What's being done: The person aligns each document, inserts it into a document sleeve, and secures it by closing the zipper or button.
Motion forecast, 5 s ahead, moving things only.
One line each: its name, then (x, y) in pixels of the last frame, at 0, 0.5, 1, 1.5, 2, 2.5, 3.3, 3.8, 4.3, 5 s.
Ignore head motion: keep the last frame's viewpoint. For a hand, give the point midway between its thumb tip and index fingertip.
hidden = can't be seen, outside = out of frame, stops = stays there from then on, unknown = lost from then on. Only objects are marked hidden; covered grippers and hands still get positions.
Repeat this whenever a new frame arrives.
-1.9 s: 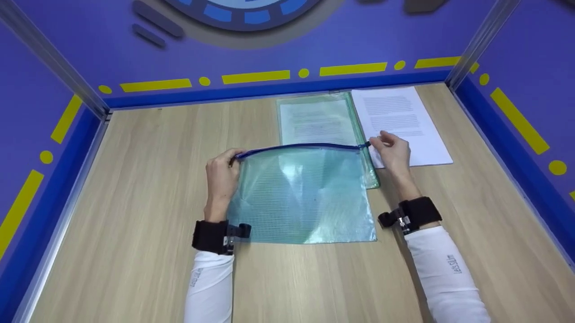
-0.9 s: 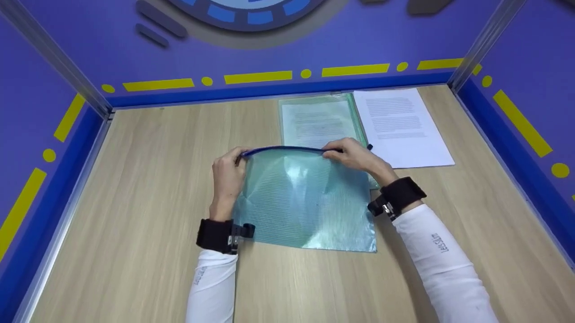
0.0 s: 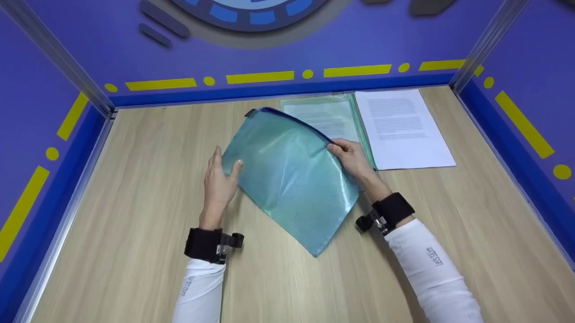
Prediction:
blue mesh zipper pouch: (292, 176) (287, 153) (275, 163) (266, 164) (265, 161) (254, 160) (234, 151) stops
left hand: (233, 157) (256, 177) (246, 181) (233, 175) (273, 200) (266, 198) (243, 188) stops
right hand: (329, 148) (329, 146) (321, 154) (312, 172) (301, 204) (285, 212) (285, 205) (331, 176) (407, 148) (427, 152)

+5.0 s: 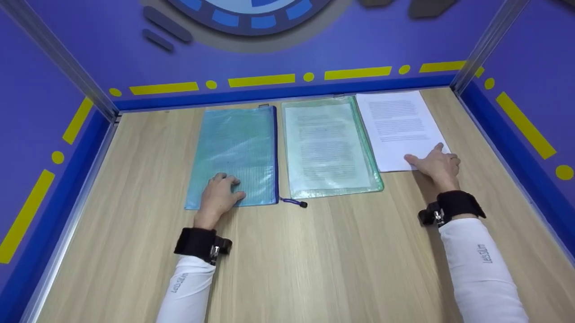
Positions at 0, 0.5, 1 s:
right hand: (428, 153) (430, 155) (438, 159)

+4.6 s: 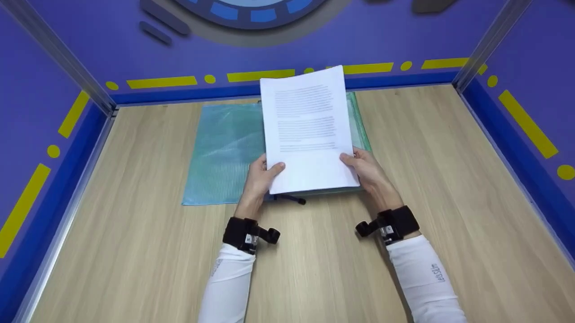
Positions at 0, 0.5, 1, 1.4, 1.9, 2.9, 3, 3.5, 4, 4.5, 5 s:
white printed paper stack: (308, 131) (322, 125) (335, 125) (334, 125) (334, 126) (333, 126) (332, 126) (330, 130) (327, 135) (328, 139) (321, 148)
left hand: (285, 161) (276, 157) (277, 172) (276, 179) (274, 177) (273, 177) (273, 177) (271, 171) (265, 170) (263, 165) (263, 164)
right hand: (342, 155) (355, 152) (366, 153) (366, 154) (365, 154) (365, 154) (365, 154) (363, 157) (363, 155) (368, 154) (359, 159)

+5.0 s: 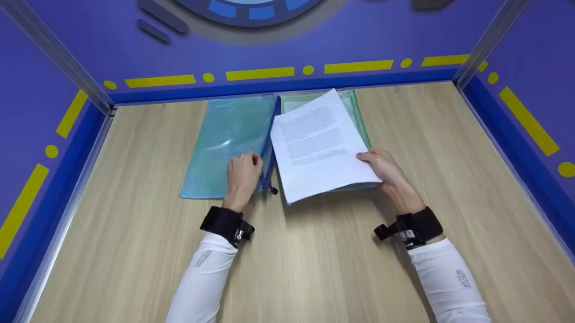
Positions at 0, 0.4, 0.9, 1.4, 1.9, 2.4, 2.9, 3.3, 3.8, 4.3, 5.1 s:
blue mesh zipper pouch: (233, 146) (234, 145) (235, 146) (235, 146) (233, 145) (232, 144) (233, 144) (234, 146) (240, 147) (241, 148) (245, 149)
white printed paper stack: (321, 146) (311, 144) (308, 138) (306, 136) (306, 135) (305, 133) (304, 135) (301, 139) (292, 144) (289, 145) (272, 146)
left hand: (263, 163) (264, 165) (264, 167) (265, 167) (263, 170) (263, 169) (263, 167) (268, 169) (272, 168) (274, 168) (280, 168)
right hand: (358, 158) (348, 155) (344, 152) (343, 152) (342, 152) (342, 149) (338, 149) (333, 152) (325, 155) (326, 162) (311, 164)

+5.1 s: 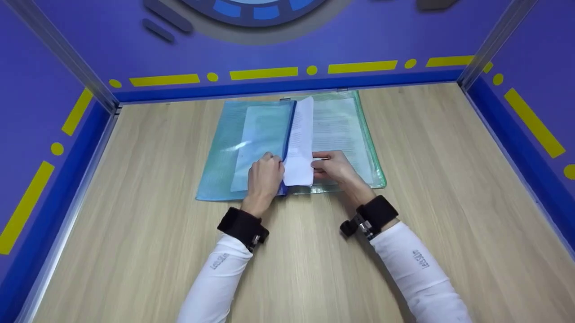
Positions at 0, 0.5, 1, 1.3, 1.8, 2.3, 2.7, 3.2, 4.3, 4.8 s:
white printed paper stack: (275, 145) (264, 146) (258, 146) (255, 147) (252, 148) (248, 147) (248, 147) (248, 147) (252, 145) (255, 145)
left hand: (283, 167) (287, 165) (288, 166) (289, 166) (288, 166) (286, 170) (293, 175) (289, 192) (281, 177) (282, 172)
right hand: (313, 164) (305, 165) (299, 164) (294, 165) (290, 167) (311, 159) (322, 158) (323, 159) (312, 161) (291, 173)

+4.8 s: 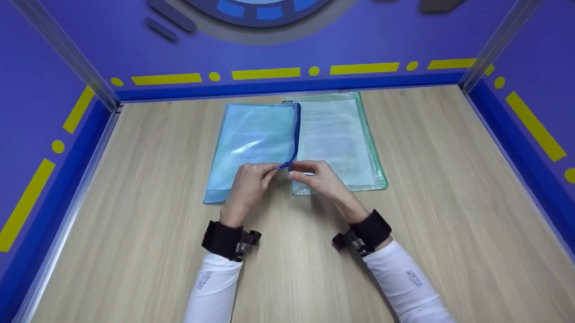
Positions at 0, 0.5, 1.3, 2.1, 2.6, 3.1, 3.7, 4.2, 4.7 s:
blue mesh zipper pouch: (256, 146) (257, 146) (259, 147) (261, 146) (267, 147) (280, 141) (291, 137) stops
white printed paper stack: (256, 144) (257, 145) (259, 145) (261, 144) (267, 145) (280, 140) (291, 136) stops
left hand: (283, 172) (283, 173) (284, 170) (286, 173) (288, 173) (284, 170) (273, 167) (259, 163) (244, 160)
right hand: (292, 173) (294, 174) (292, 175) (305, 170) (317, 163) (329, 160) (342, 155) (358, 152) (374, 150)

